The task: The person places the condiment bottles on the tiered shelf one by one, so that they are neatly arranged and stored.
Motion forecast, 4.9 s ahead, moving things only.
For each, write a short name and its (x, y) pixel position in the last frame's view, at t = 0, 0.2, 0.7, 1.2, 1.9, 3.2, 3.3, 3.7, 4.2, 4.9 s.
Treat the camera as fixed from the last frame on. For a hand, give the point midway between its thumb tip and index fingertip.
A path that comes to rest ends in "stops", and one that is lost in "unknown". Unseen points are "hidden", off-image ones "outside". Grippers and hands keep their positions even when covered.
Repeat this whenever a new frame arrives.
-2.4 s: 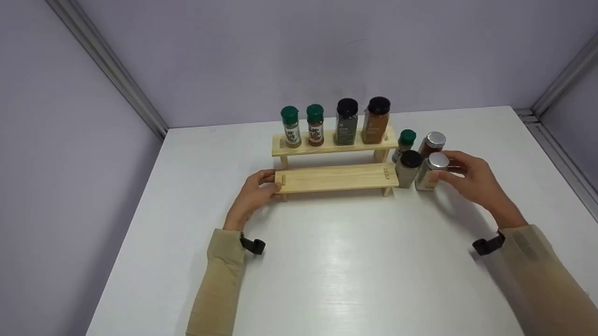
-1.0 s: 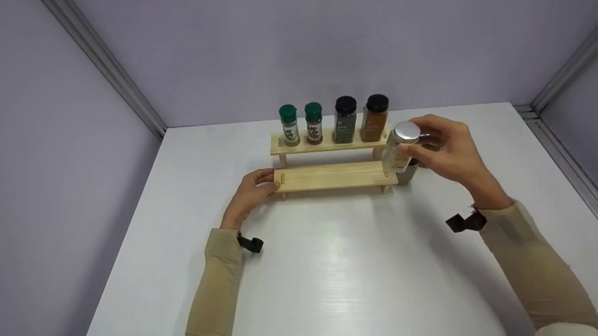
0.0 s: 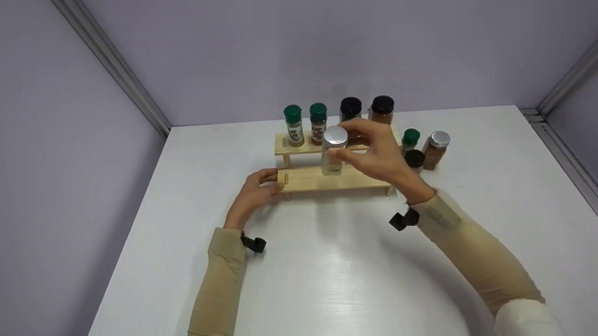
silver-capped jar of pale spice: (334, 151) (323, 153) (307, 157) (300, 163) (297, 165) stops
right hand: (331, 143) (321, 145) (303, 148) (297, 153) (295, 156) (344, 149) (355, 149) (392, 148) (411, 155) (410, 157)

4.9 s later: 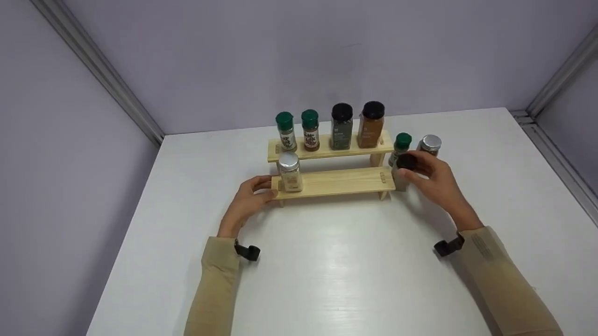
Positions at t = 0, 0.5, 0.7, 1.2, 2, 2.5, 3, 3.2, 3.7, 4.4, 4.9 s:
black-capped jar of gray spice: (404, 172) (404, 172) (404, 172) (406, 169) (401, 153) (369, 149) (339, 153) (330, 156) (321, 165) (317, 171) (317, 170)
right hand: (403, 161) (402, 162) (401, 162) (405, 158) (400, 141) (367, 137) (337, 141) (328, 144) (318, 155) (314, 160) (329, 152)

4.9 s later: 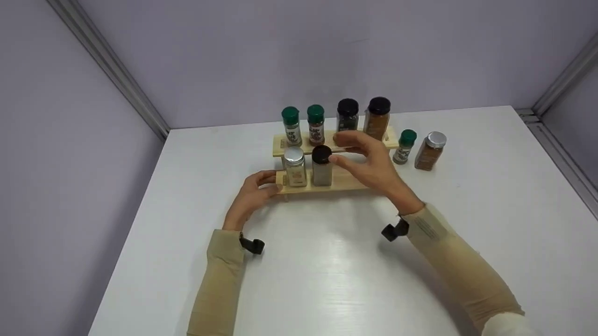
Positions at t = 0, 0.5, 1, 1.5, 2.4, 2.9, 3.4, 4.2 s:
right hand: (334, 147) (373, 141) (413, 133) (433, 132) (430, 139) (430, 141) (430, 145) (420, 141)

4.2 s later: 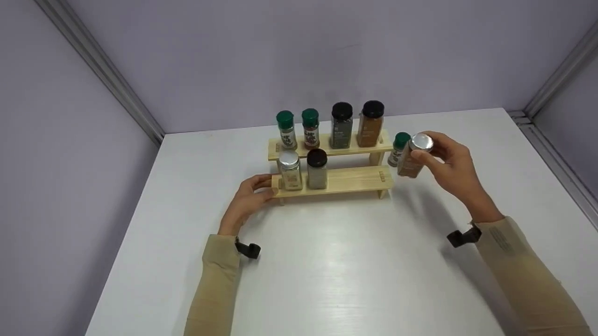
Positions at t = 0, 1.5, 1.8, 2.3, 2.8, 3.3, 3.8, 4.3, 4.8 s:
silver-capped jar of brown spice: (415, 156) (358, 159) (353, 162) (347, 168) stops
right hand: (414, 144) (357, 149) (350, 152) (345, 158) (343, 158) (347, 154) (373, 145) (402, 135) (405, 132)

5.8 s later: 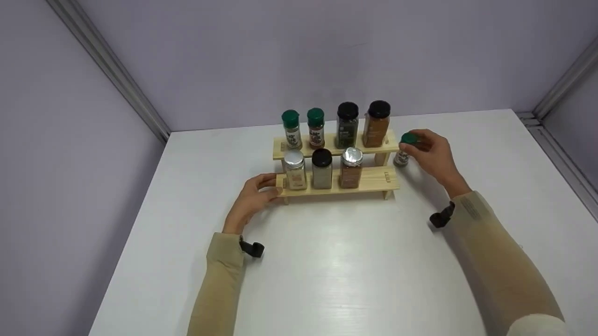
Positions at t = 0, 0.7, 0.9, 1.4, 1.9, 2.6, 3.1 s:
small green-capped spice bottle: (405, 149) (420, 141) (422, 140) (413, 143) (395, 148) (380, 162) (379, 165)
right hand: (403, 138) (418, 128) (420, 127) (410, 129) (393, 136) (377, 150) (376, 155)

